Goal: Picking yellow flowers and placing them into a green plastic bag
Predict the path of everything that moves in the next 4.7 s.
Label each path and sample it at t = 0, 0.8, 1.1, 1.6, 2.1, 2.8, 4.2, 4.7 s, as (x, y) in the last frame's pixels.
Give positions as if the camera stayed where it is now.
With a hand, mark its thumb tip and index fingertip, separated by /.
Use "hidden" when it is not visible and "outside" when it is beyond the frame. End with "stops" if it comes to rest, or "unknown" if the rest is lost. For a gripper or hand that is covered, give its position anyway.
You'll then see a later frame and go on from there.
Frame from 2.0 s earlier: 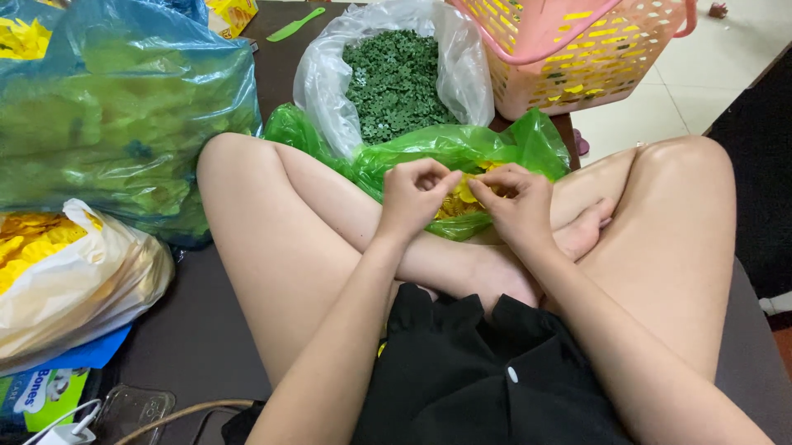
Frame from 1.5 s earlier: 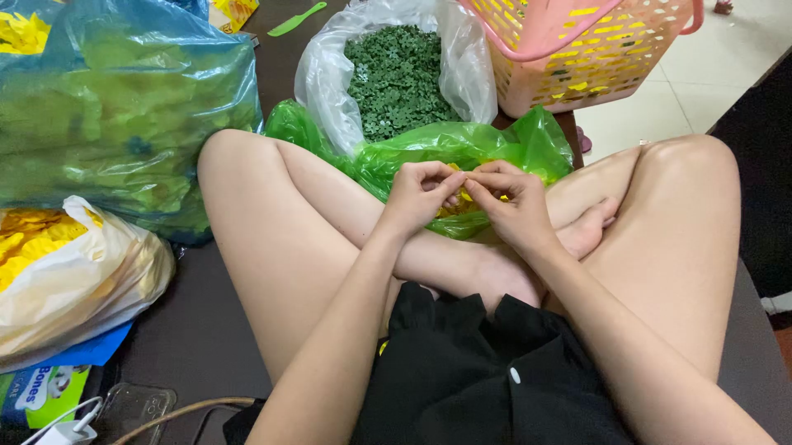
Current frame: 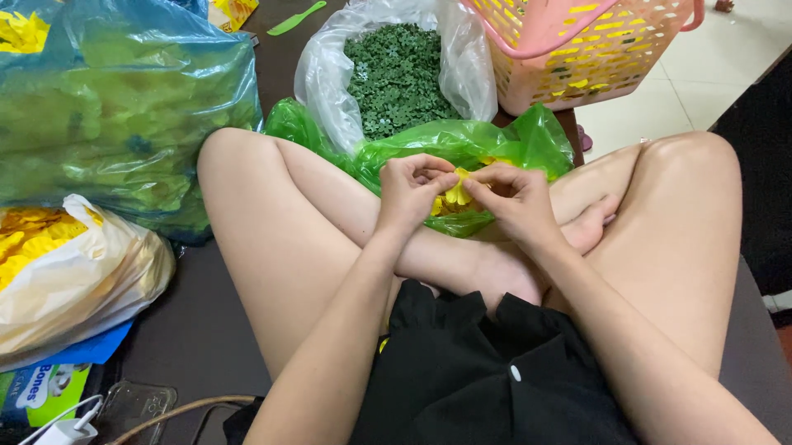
small yellow artificial flower: (459, 188) (468, 192) (466, 192) (462, 203) (460, 191) (482, 185) (460, 169) (462, 171)
left hand: (455, 176)/(452, 169) (462, 184)/(459, 166) (461, 180)/(461, 160) (466, 189)/(467, 176) (457, 174)/(460, 164) (473, 193)/(471, 185) (446, 169)/(443, 167) (453, 167)/(457, 167)
right hand: (468, 184)/(466, 180) (477, 180)/(479, 181) (475, 184)/(479, 186) (471, 195)/(471, 197) (475, 182)/(471, 195) (497, 174)/(494, 177) (450, 202)/(455, 184) (453, 195)/(463, 179)

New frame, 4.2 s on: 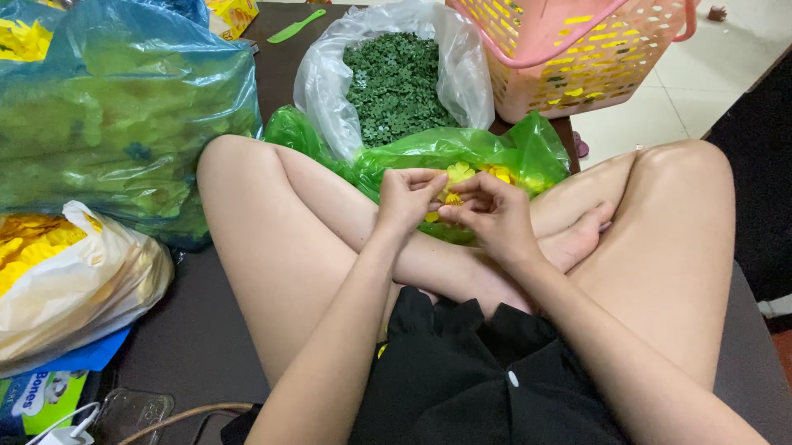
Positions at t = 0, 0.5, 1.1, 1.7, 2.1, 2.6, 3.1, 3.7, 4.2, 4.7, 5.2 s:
small yellow artificial flower: (458, 177) (460, 179) (470, 180) (523, 159) (515, 167) (511, 167) (514, 175) (523, 160) (510, 163) (550, 151) (539, 149)
yellow five-petal fabric layer: hidden hidden hidden (484, 194) (484, 194) (484, 194) (485, 191) (466, 184) (456, 179) (454, 185) (488, 174)
left hand: (444, 177)/(441, 175) (450, 175)/(455, 175) (458, 183)/(466, 179) (461, 179)/(455, 175) (442, 186)/(441, 184) (437, 178)/(429, 189) (487, 200)/(461, 190) (459, 179)/(431, 164) (463, 167)/(440, 163) (456, 172)/(435, 169) (457, 149)/(460, 159)
right hand: (448, 209)/(453, 192) (451, 203)/(461, 187) (465, 193)/(477, 173) (524, 161)/(525, 159) (518, 165)/(523, 166) (519, 161)/(521, 166) (519, 169)/(530, 169) (528, 160)/(520, 154) (494, 179)/(504, 159) (527, 173)/(551, 146) (514, 171)/(540, 140)

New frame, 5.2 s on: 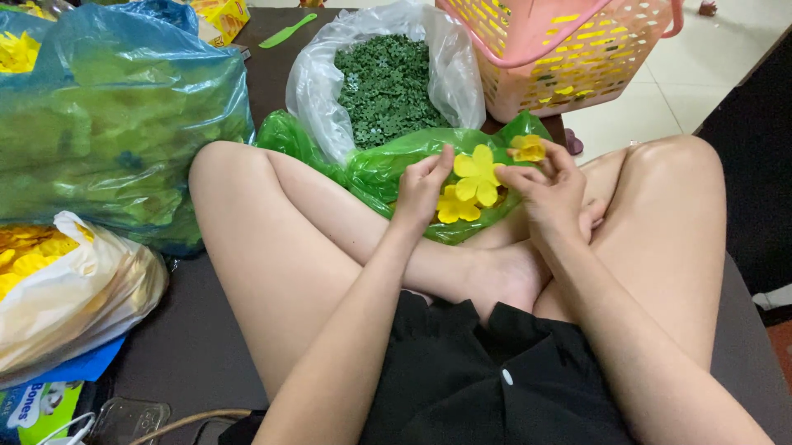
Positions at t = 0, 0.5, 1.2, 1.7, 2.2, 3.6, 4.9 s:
small yellow artificial flower: (526, 148) (476, 170) (460, 186) (465, 184) (472, 176) (516, 157) (492, 168)
yellow five-petal fabric layer: (476, 174) (452, 176) (464, 167) (469, 172) (474, 171) (516, 160) (492, 170)
yellow five-petal fabric layer: (457, 206) (457, 206) (457, 206) (457, 206) (457, 206) (451, 186) (447, 175)
left hand: (445, 151)/(450, 160) (448, 168)/(446, 169) (450, 161)/(461, 168) (457, 162)/(470, 168) (461, 162)/(476, 168) (455, 189)/(439, 174) (445, 166)/(436, 169)
right hand: (502, 171)/(527, 139) (478, 176)/(478, 160) (458, 194)/(466, 179) (466, 189)/(472, 176) (474, 179)/(481, 171) (512, 163)/(511, 154) (471, 199)/(485, 164)

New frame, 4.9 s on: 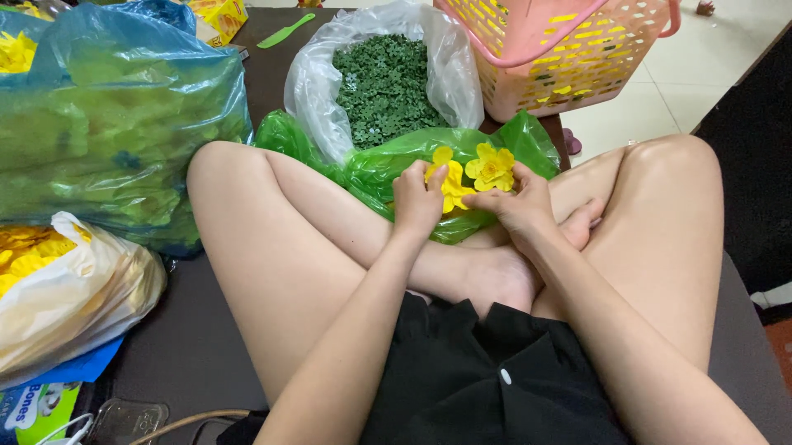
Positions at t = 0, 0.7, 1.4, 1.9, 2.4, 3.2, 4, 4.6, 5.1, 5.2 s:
small yellow artificial flower: (491, 168) (515, 159) (509, 160) (464, 188) (472, 188) (471, 190) (479, 186) (510, 164) (507, 166) (505, 168)
yellow five-petal fabric layer: (491, 169) (515, 160) (509, 161) (464, 188) (472, 188) hidden hidden hidden hidden hidden
yellow five-petal fabric layer: (445, 174) (445, 183) (447, 157) (450, 158) (461, 168) (470, 176) (479, 183) hidden hidden hidden
left hand: (444, 166)/(435, 169) (432, 168)/(444, 162) (460, 188)/(449, 155) (445, 160)/(445, 159) (453, 165)/(458, 172) (461, 177)/(462, 176) (456, 167)/(463, 174) (377, 125)/(375, 123) (380, 140)/(388, 136) (377, 139)/(386, 131)
right hand: (470, 198)/(484, 164) (503, 162)/(514, 147) (502, 161)/(512, 147) (469, 196)/(466, 174) (469, 199)/(473, 176) (473, 196)/(479, 180) (476, 188)/(476, 170) (507, 167)/(513, 158) (505, 173)/(504, 163) (503, 174)/(504, 164)

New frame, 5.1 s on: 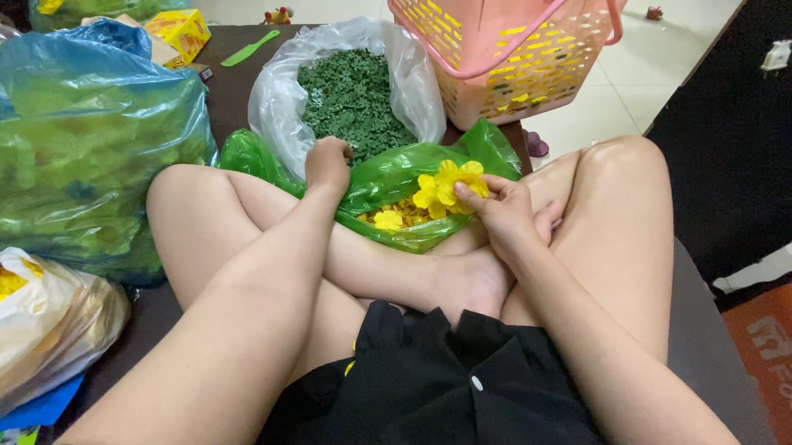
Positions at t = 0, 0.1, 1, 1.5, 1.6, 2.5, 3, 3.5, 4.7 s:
small yellow artificial flower: (462, 180) (460, 182) (419, 207) (422, 219) (421, 218) stops
small green plastic calyx: hidden hidden (409, 186) (418, 198) (418, 198) (421, 200) (418, 199) stops
left hand: (341, 159)/(350, 155) (338, 158)/(346, 150) (401, 190)/(403, 181) (413, 199)/(416, 190) (413, 200)/(419, 189) (412, 204)/(421, 192) (409, 204)/(419, 193) (408, 203)/(414, 189) (407, 198)/(410, 189)
right hand: (459, 187)/(458, 177) (458, 188)/(459, 178) (422, 224)/(430, 199) (426, 229)/(421, 211) (426, 225)/(422, 208) (431, 224)/(424, 209) (421, 221)/(432, 201) (431, 221)/(424, 204) (429, 223)/(422, 206)

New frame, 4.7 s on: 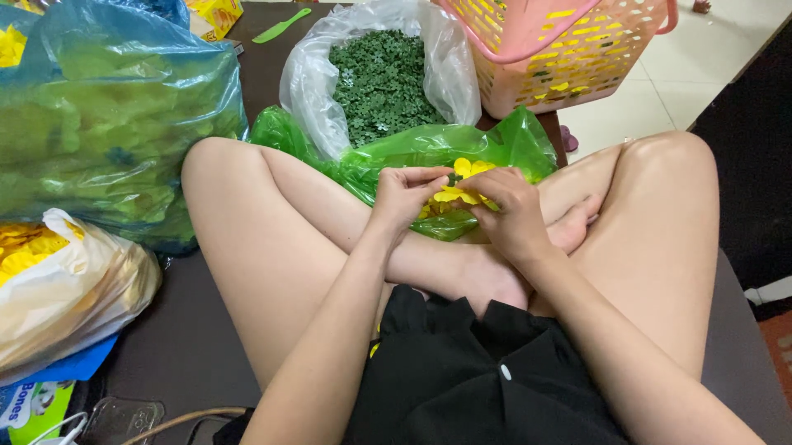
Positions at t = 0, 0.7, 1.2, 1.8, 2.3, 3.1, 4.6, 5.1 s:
left hand: (446, 178)/(449, 169) (445, 184)/(453, 172) (449, 187)/(458, 175) (451, 197)/(459, 184) (452, 192)/(457, 182) (449, 186)/(455, 178) (443, 184)/(449, 174) (422, 158)/(434, 165)
right hand: (469, 204)/(465, 186) (470, 203)/(468, 182) (463, 200)/(474, 181) (471, 211)/(462, 192) (466, 207)/(472, 188) (470, 209)/(467, 188) (463, 202)/(470, 182) (467, 181)/(466, 167)

